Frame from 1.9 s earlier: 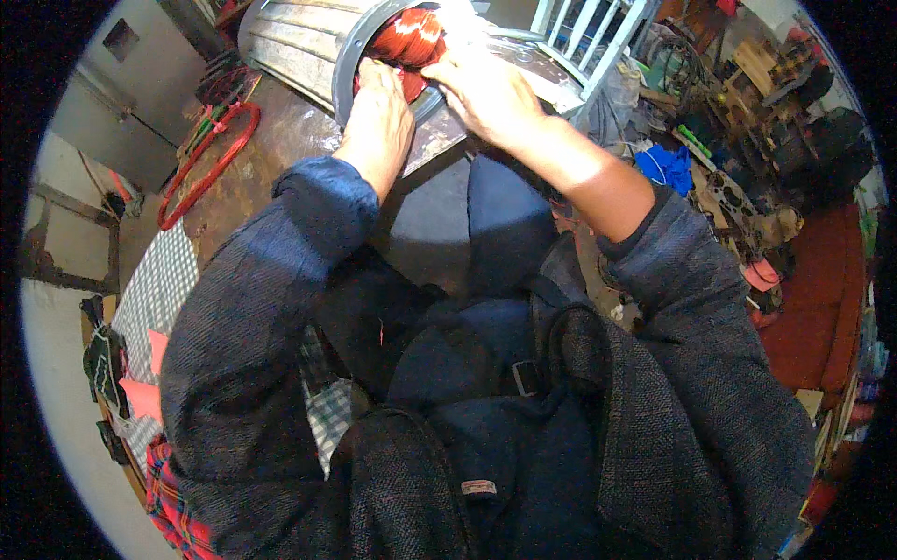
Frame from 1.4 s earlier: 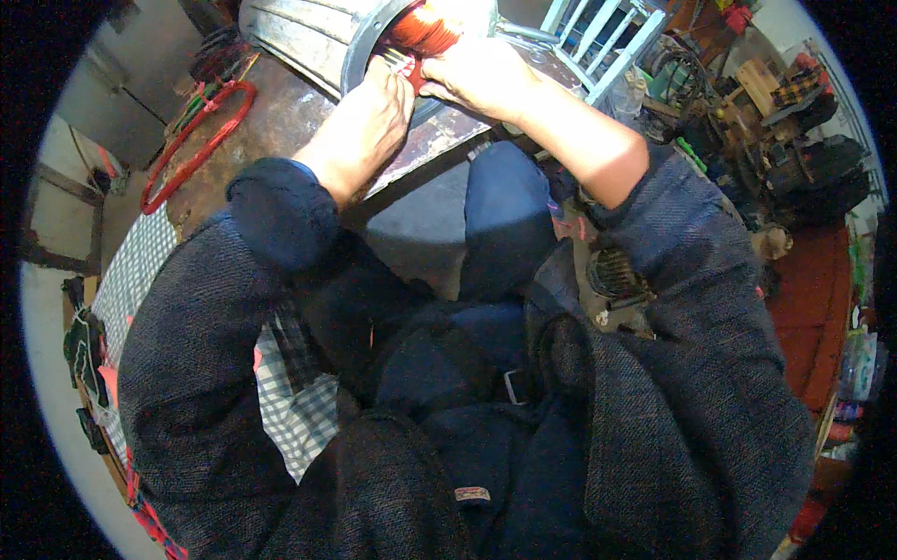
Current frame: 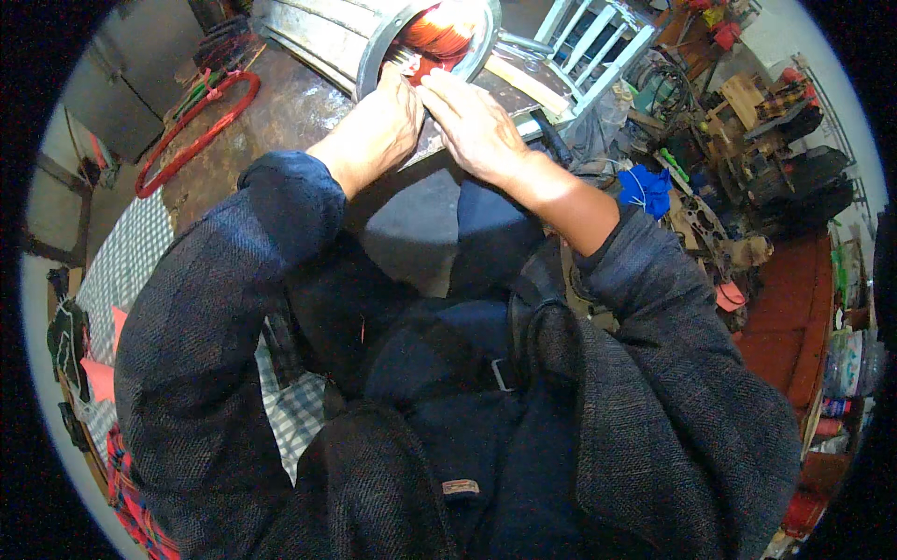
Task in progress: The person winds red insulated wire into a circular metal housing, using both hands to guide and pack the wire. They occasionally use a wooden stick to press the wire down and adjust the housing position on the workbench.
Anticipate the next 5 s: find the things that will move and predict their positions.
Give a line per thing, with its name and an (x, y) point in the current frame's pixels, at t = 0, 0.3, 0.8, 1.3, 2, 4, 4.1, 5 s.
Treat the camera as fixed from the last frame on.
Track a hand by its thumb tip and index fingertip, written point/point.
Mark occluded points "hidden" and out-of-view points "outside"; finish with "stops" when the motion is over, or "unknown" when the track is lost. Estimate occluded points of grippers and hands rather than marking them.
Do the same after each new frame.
left hand: (406, 121)/(411, 87) (405, 123)/(415, 85) (411, 158)/(423, 116) (379, 123)/(384, 94) (451, 105)/(410, 49) (688, 458)/(737, 398) (688, 457)/(735, 400) (643, 486)/(700, 438)
right hand: (444, 125)/(421, 89) (447, 117)/(423, 89) (436, 97)/(422, 75) (405, 99)/(416, 74) (480, 154)/(479, 136) (434, 243)/(430, 232) (434, 245)/(430, 233) (436, 261)/(432, 247)

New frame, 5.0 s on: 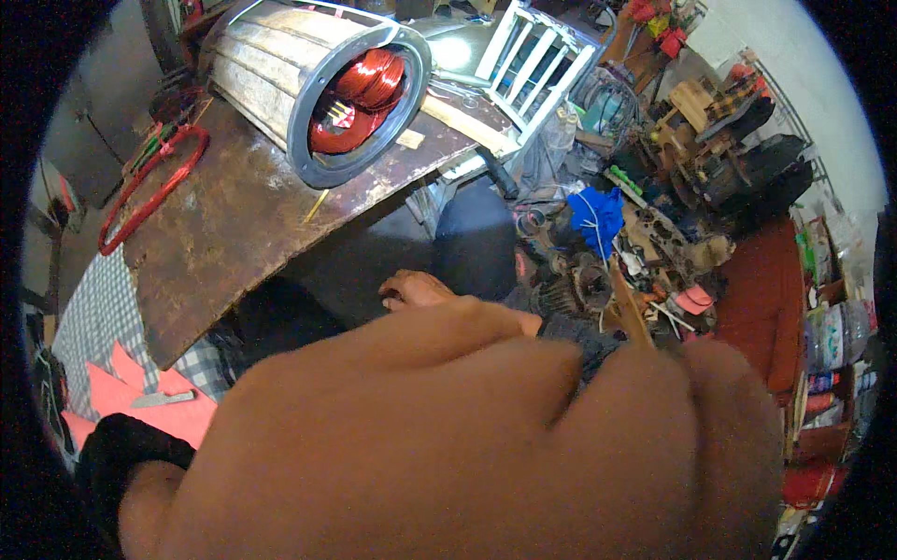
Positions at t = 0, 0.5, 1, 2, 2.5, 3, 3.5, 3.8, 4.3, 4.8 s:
cylindrical metal motor housing with red windings: (320, 87) (320, 87) (320, 87) (320, 87) (328, 93) (305, 103) (319, 94) (339, 88) (349, 84) (334, 66)
long wooden stick: (469, 126) (469, 126) (469, 126) (460, 109) (563, 118) (511, 131) (491, 130) (512, 134) stops
left hand: (594, 526)/(650, 476) (534, 530)/(590, 477) (581, 501)/(634, 442) (426, 222)/(419, 161) (393, 147)/(329, 115) (377, 144)/(344, 139) (395, 135)/(350, 145) (398, 169)/(358, 108) (371, 203)/(358, 127) (385, 243)/(406, 186)
right hand: (390, 307)/(385, 293) (390, 300)/(385, 290) (418, 245)/(410, 232) (473, 145)/(474, 109) (557, 152)/(572, 132) (521, 174)/(536, 160) (508, 167)/(518, 154) (509, 181)/(513, 169) (470, 250)/(468, 225) (477, 182)/(473, 154)

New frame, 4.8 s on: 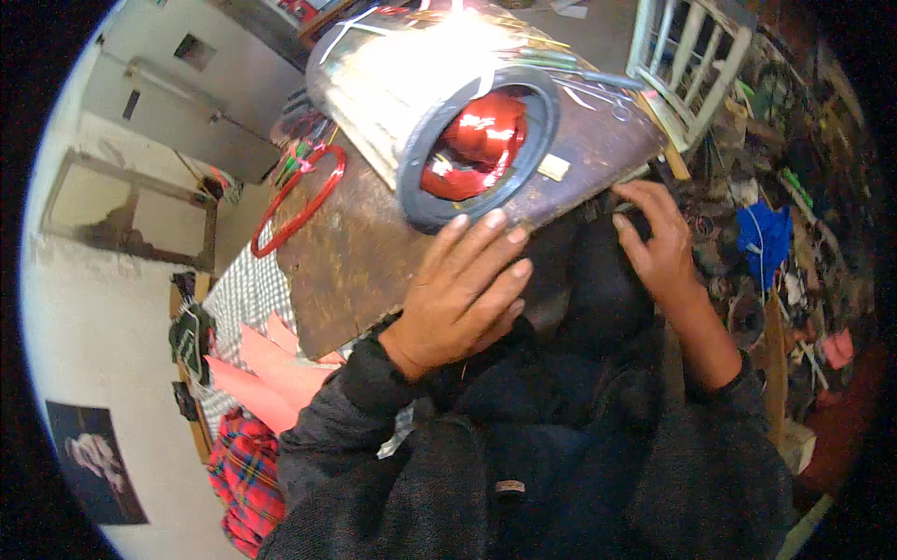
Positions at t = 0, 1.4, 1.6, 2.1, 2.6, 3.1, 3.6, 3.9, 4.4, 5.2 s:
cylindrical metal motor housing with red windings: (437, 115) (443, 137) (446, 131) (459, 104) (460, 82) (395, 98) (420, 106) (462, 105) (459, 98) (482, 99)
thin red wire leads: hidden hidden hidden hidden hidden hidden hidden (298, 285) (298, 285) (387, 233)
left hand: (512, 301)/(527, 261) (311, 49)/(322, 61) (311, 48)/(318, 60) (334, 24)/(333, 36) (325, 28)/(338, 46) (283, 82)/(292, 101) (292, 167)/(314, 159) (450, 169)/(420, 151) (463, 217)/(391, 178) (368, 185)/(383, 180)
right hand: (625, 221)/(621, 190) (592, 156)/(604, 134) (594, 116)/(606, 85) (345, 231)/(347, 212) (351, 198)/(354, 179) (396, 148)/(388, 123) (523, 8)/outside outside outside outside

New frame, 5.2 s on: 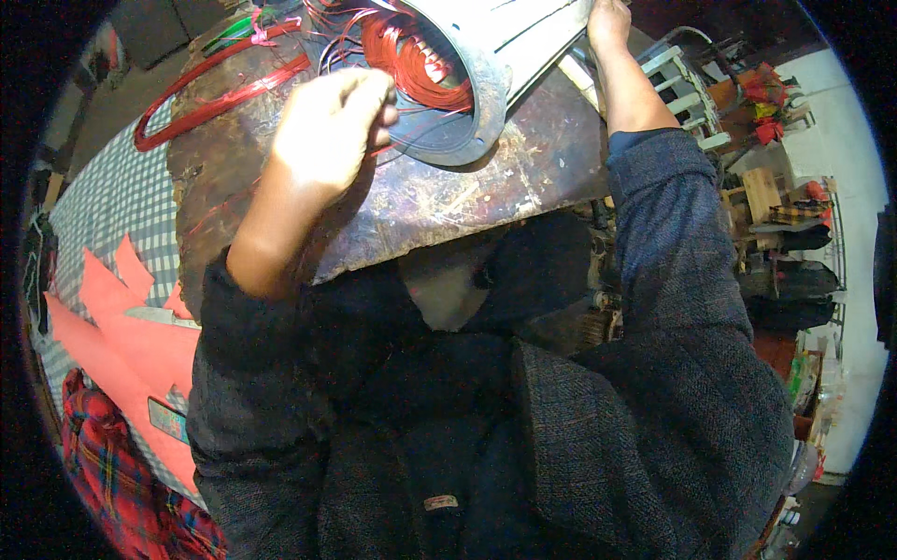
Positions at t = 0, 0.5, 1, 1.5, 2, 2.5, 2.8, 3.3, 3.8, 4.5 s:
cylindrical metal motor housing with red windings: (462, 59) (459, 60) (478, 51) (484, 61) (483, 70) (468, 72) (455, 68) (449, 67) (438, 67) (460, 57)
thin red wire leads: (376, 157) (413, 169) (432, 163) (438, 149) (453, 181) (417, 227) (393, 232) (365, 248) (398, 255) (398, 255)
left hand: (386, 86)/(395, 89) (413, 95)/(422, 102) (430, 85)/(448, 86) (428, 176)/(402, 155) (418, 222)/(413, 229) (352, 315)/(352, 284) (318, 345)/(318, 315) (280, 389)/(276, 368) (165, 379)/(160, 360) outside
right hand: outside outside outside outside outside outside/(595, 9) outside/(593, 8) outside/(589, 2) outside/(582, 4) (613, 7)/(588, 16)

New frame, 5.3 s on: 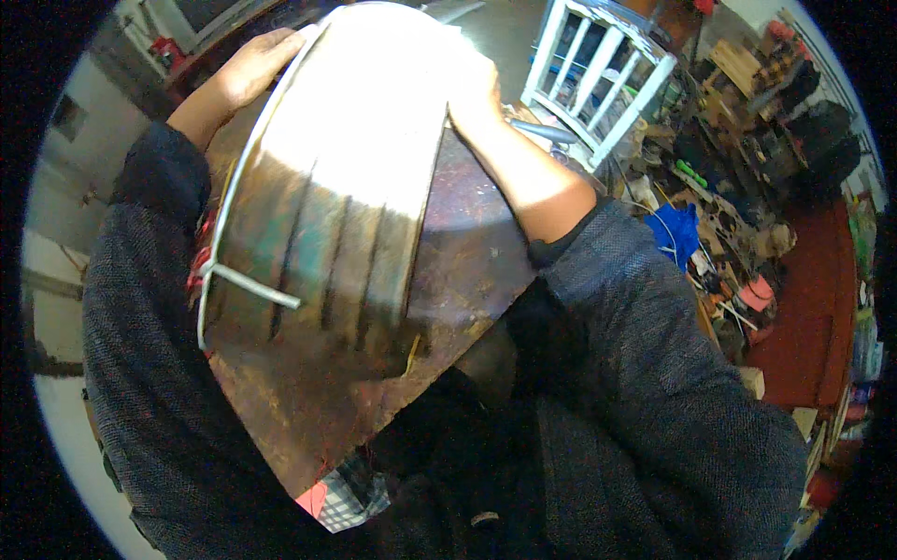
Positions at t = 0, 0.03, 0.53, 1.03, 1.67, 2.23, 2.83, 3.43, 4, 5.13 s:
cylindrical metal motor housing with red windings: (336, 196) (333, 192) (307, 207) (337, 245) (322, 248) (370, 231) (330, 254) (352, 361) stops
left hand: (306, 35)/(311, 43) (310, 35)/(320, 42) (254, 69)/(261, 76) (250, 66)/(245, 75) (222, 72)/(211, 92) (254, 71)/(263, 54) (223, 105)/(206, 102) (380, 283)/(358, 245) (443, 260)/(401, 212) (478, 267)/(401, 200)
right hand: (442, 44)/(438, 60) (443, 41)/(436, 61) (372, 32)/(373, 55) (420, 149)/(419, 112) (394, 192)/(384, 166) (491, 182)/(484, 150) (402, 270)/(402, 251) (408, 265)/(400, 248) (446, 260)/(424, 222) (414, 218)/(412, 192)

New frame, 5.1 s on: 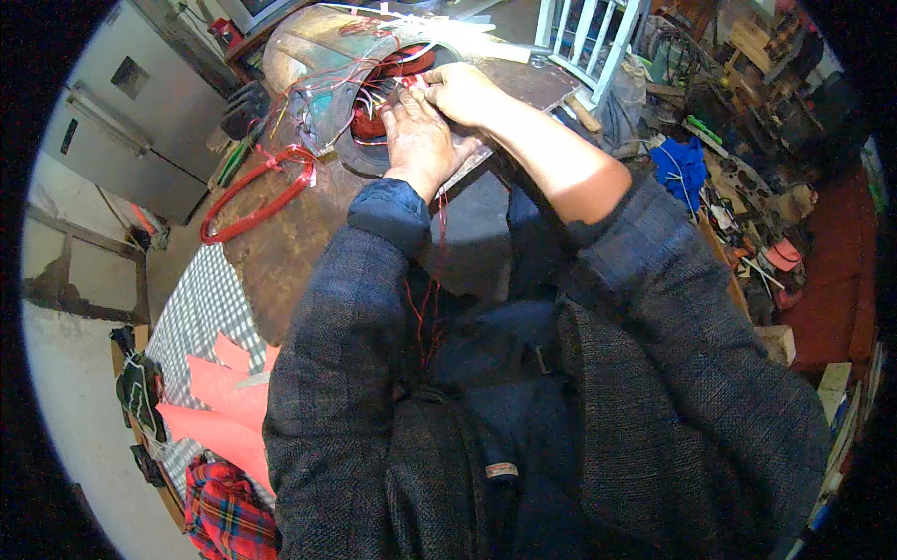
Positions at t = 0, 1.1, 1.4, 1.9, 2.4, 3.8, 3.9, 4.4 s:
left hand: (476, 139)/(416, 85) (423, 150)/(387, 108) (424, 151)/(382, 112) (438, 211)/(428, 168) (385, 158)/(384, 122) stops
right hand: (423, 90)/(424, 81) (415, 39)/(422, 29) (393, 47)/(386, 40) (378, 48)/(378, 46) (407, 42)/(389, 29) (403, 124)/(404, 116) (399, 124)/(407, 117) (395, 125)/(405, 118)

